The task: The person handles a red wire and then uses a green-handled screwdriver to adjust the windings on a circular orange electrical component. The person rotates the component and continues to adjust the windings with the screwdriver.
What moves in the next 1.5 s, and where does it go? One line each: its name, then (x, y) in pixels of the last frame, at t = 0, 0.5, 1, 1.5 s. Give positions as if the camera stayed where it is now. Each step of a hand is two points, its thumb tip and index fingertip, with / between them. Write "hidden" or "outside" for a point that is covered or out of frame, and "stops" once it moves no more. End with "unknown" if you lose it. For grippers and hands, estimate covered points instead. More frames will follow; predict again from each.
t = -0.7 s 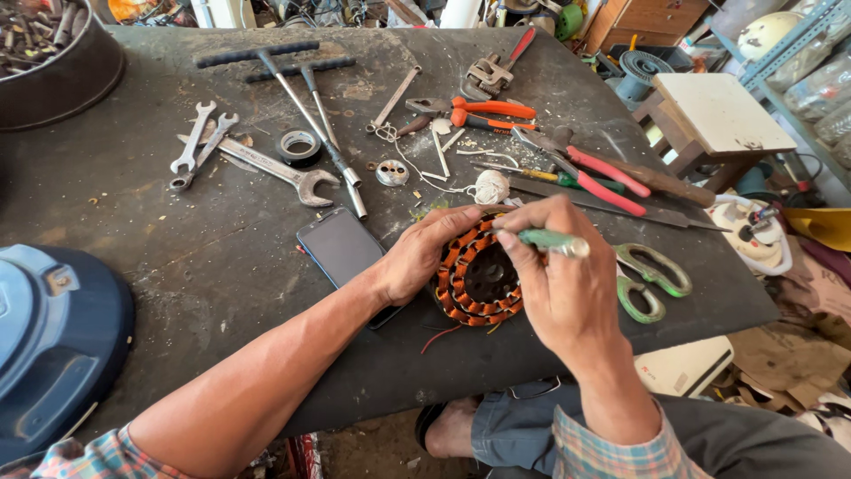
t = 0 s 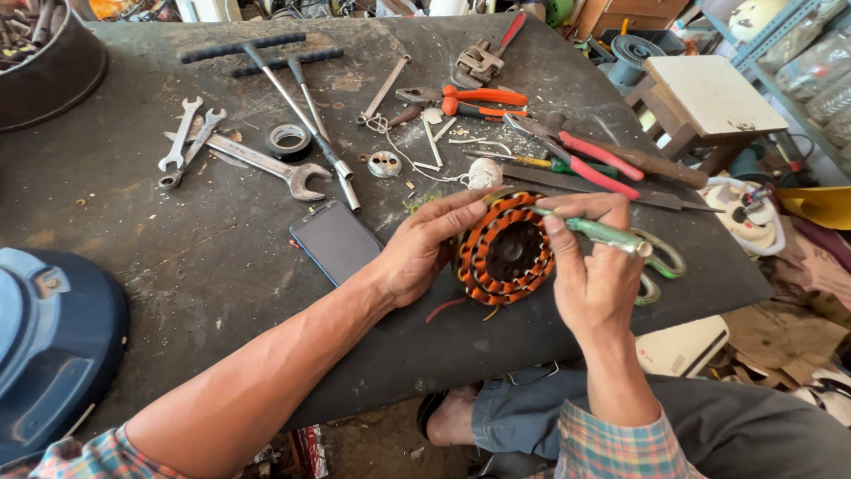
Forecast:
green-handled screwdriver: (594, 230) (609, 251) (604, 277) (614, 250)
left hand: (477, 207)/(503, 193) (485, 229)/(500, 175) (482, 238)/(497, 174) (476, 225)/(488, 168)
right hand: (553, 213)/(569, 214) (568, 225)/(584, 227) (565, 243)/(584, 242) (572, 226)/(595, 225)

